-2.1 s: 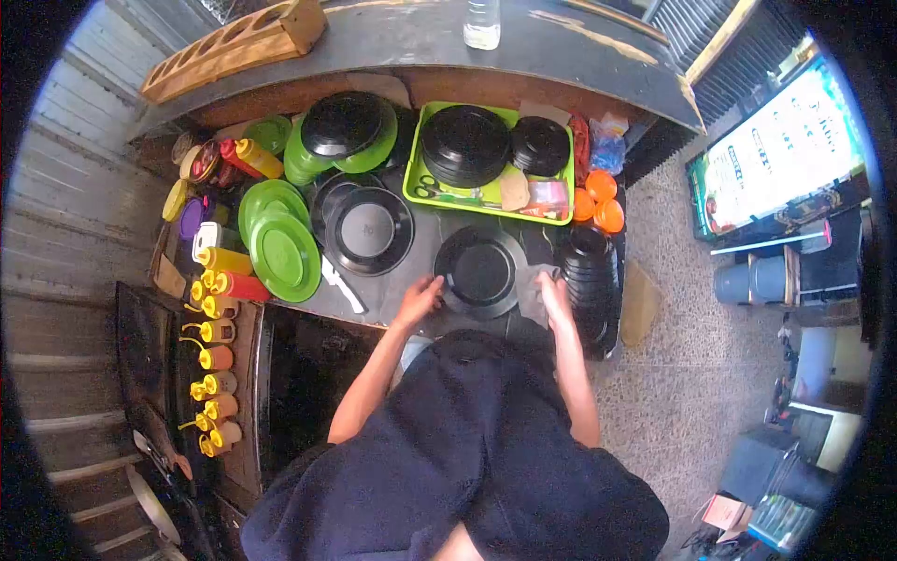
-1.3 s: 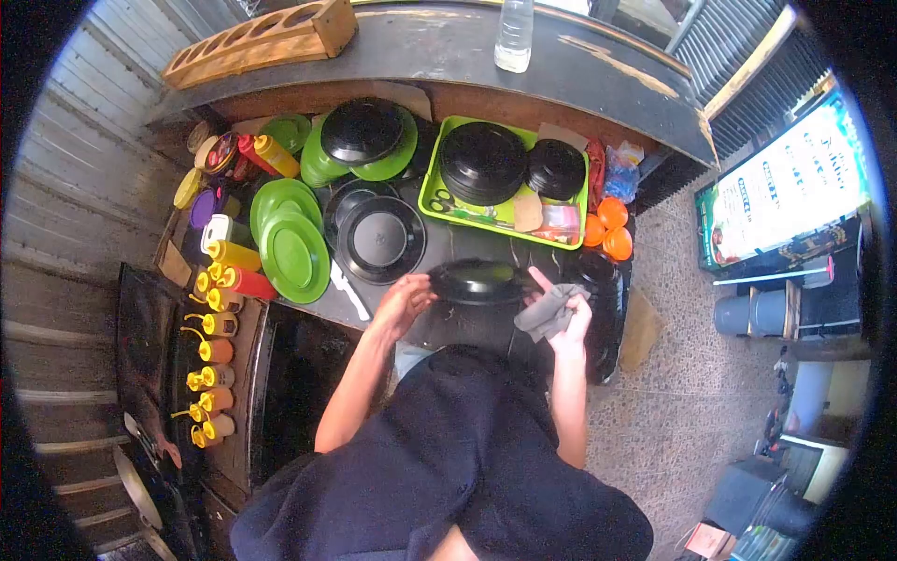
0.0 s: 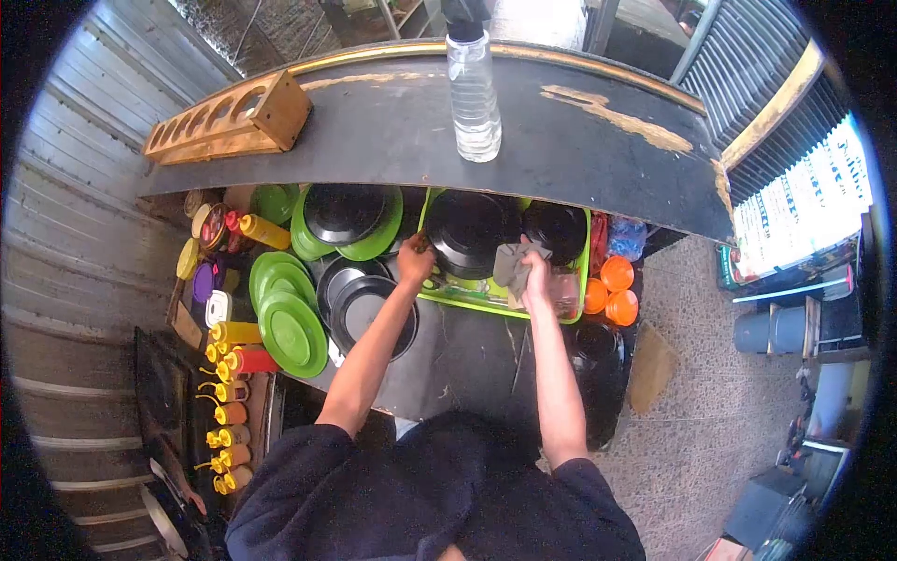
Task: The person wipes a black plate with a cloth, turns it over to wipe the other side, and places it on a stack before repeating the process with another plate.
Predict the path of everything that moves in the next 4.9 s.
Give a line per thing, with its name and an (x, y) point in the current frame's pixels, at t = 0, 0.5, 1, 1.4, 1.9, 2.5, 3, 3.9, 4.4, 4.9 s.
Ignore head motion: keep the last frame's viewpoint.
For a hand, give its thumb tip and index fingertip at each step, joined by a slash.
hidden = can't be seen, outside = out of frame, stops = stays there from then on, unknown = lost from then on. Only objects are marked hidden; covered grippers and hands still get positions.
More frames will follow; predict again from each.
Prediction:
black plate: (374, 317) (374, 317) (374, 318) (373, 322) (455, 369) (484, 376) stops
gray cloth: (514, 265) (515, 271) (424, 344) (416, 346) (511, 393) (536, 392) (509, 347) (504, 342) (514, 406) (473, 347)
left hand: (428, 248)/(424, 232) (409, 260)/(401, 247) (351, 316)/(328, 311) (348, 319)/(325, 309) (422, 373)/(402, 351) (452, 396)/(436, 363) (459, 416)/(440, 370) (460, 416)/(438, 370) (460, 416)/(440, 369) (453, 413)/(431, 370)
right hand: (524, 256)/(519, 235) (526, 264)/(513, 241) (419, 337)/(415, 326) (421, 333)/(414, 333) (519, 383)/(504, 369) (544, 380)/(540, 385) (502, 356)/(512, 341) (504, 350)/(507, 333) (507, 414)/(518, 400) (480, 355)/(477, 338)

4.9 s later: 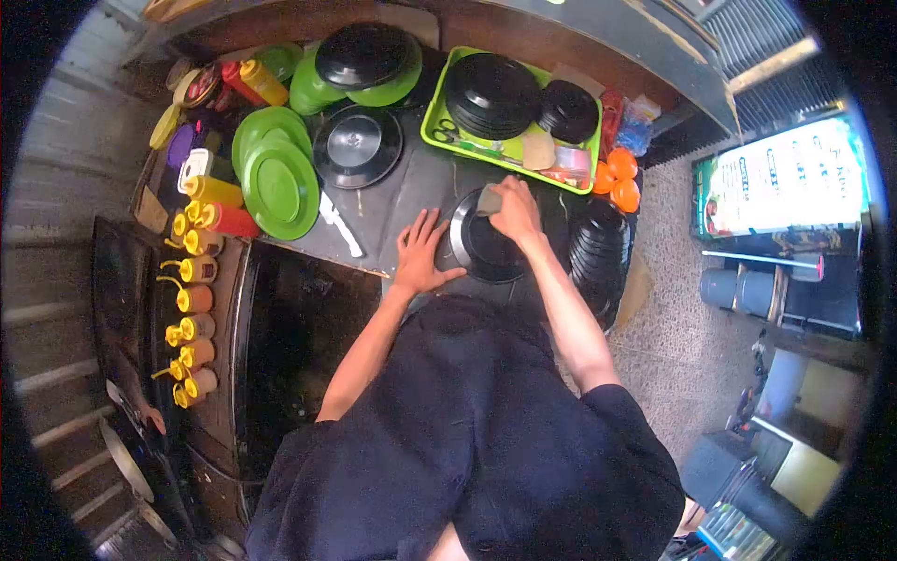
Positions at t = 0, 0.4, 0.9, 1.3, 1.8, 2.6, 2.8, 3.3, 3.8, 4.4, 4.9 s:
gray cloth: (489, 201) (454, 257) (507, 289) (486, 269) (527, 272) (539, 220) (542, 241) (479, 235) (499, 227) (530, 208) (546, 268)
left hand: (463, 272)/(444, 221) (456, 275)/(448, 221) (463, 287)/(453, 223) (472, 277)/(466, 224) (474, 273)/(464, 224) (474, 272)/(462, 223) (474, 271)/(461, 223) (474, 270)/(462, 218) (474, 271)/(462, 221) (477, 270)/(463, 221) (478, 253)/(462, 212)
right hand: (495, 210)/(493, 191) (466, 264)/(453, 246) (513, 297)/(500, 281) (496, 284)/(486, 261) (529, 279)/(526, 260) (532, 233)/(543, 215) (537, 250)/(548, 229) (485, 247)/(481, 220) (498, 239)/(497, 213) (528, 220)/(538, 203) (548, 254)/(543, 253)

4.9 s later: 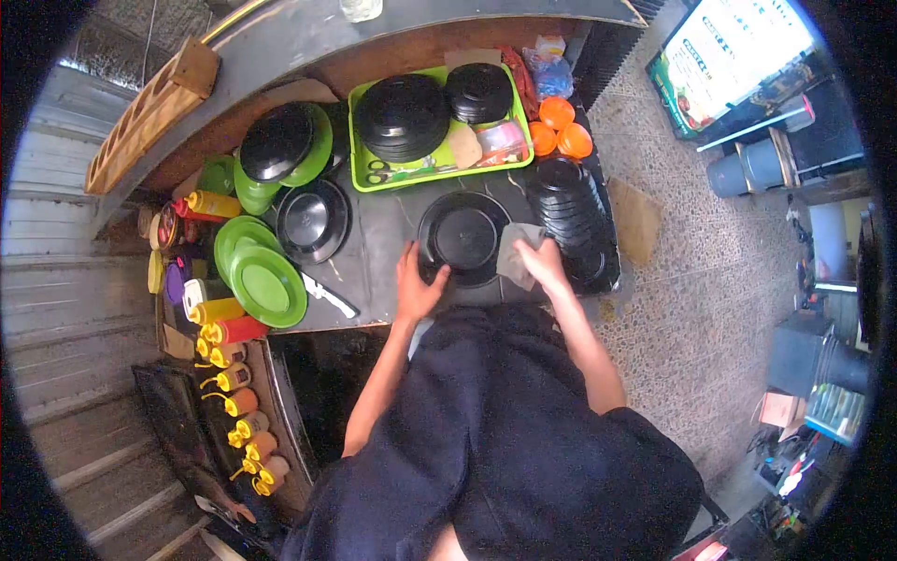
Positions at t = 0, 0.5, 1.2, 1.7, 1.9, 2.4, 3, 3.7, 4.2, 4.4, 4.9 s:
black plate: (464, 240) (463, 240) (444, 232) (458, 237) (454, 240) (460, 239) stops
gray cloth: (520, 254) (514, 251) (513, 229) (519, 241) (516, 233) (462, 224) (444, 260) (479, 232) (417, 225) (445, 208) (499, 251)
left hand: (448, 271)/(418, 240) (408, 243)/(409, 240) (361, 244)/(388, 230) (383, 252)/(399, 241) (398, 252)/(398, 243) (455, 287)/(406, 238) stops
right hand: (514, 240)/(512, 241) (515, 235)/(509, 235) (528, 218)/(511, 203) (532, 232)/(519, 223) (513, 224)/(511, 221) (474, 235)/(469, 214) (453, 272)/(438, 249) (490, 238)/(479, 217) (434, 231)/(408, 207) (464, 217)/(443, 187) (508, 263)/(502, 233)

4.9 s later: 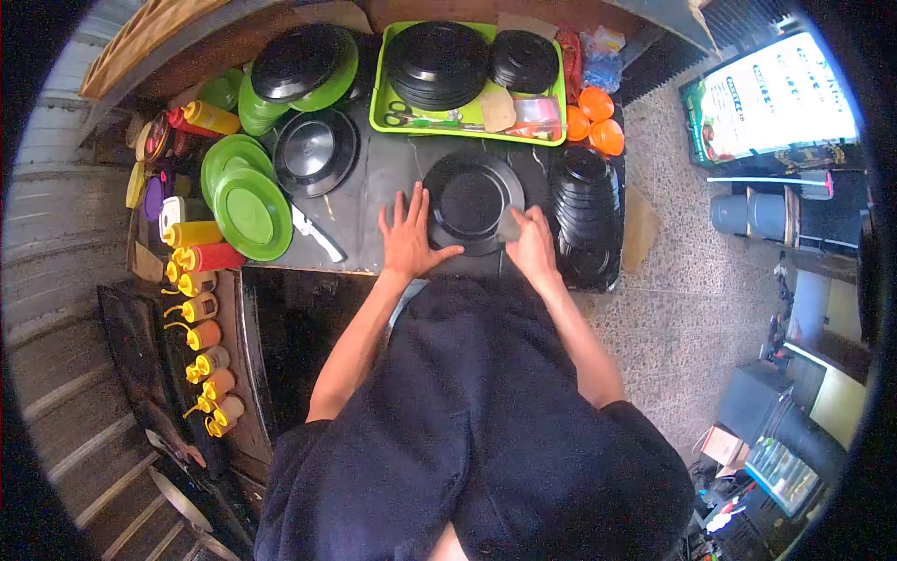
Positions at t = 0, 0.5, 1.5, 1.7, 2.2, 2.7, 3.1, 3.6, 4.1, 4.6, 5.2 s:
gray cloth: (509, 224) (487, 166) (461, 253) (473, 204) (475, 240) (462, 188) (509, 232) (526, 204) (461, 237) (475, 198) (488, 172)
right hand: (515, 240)/(517, 207) (492, 183)/(498, 143) (471, 261)/(446, 246) (476, 218)/(461, 192) (483, 248)/(461, 230) (472, 195)/(458, 176) (519, 244)/(514, 217) (529, 215)/(526, 189) (466, 247)/(463, 222) (485, 211)/(479, 184) (495, 187)/(497, 149)

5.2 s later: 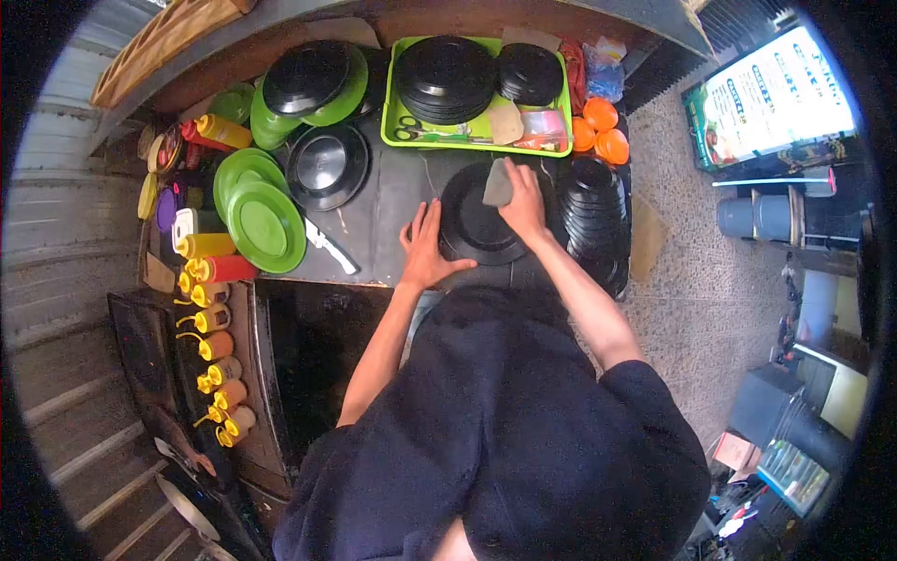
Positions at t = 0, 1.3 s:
gray cloth: (498, 184) (461, 197)
left hand: (473, 268)/(436, 202) (480, 267)/(451, 213)
right hand: (504, 198)/(506, 161) (481, 206)/(458, 174)

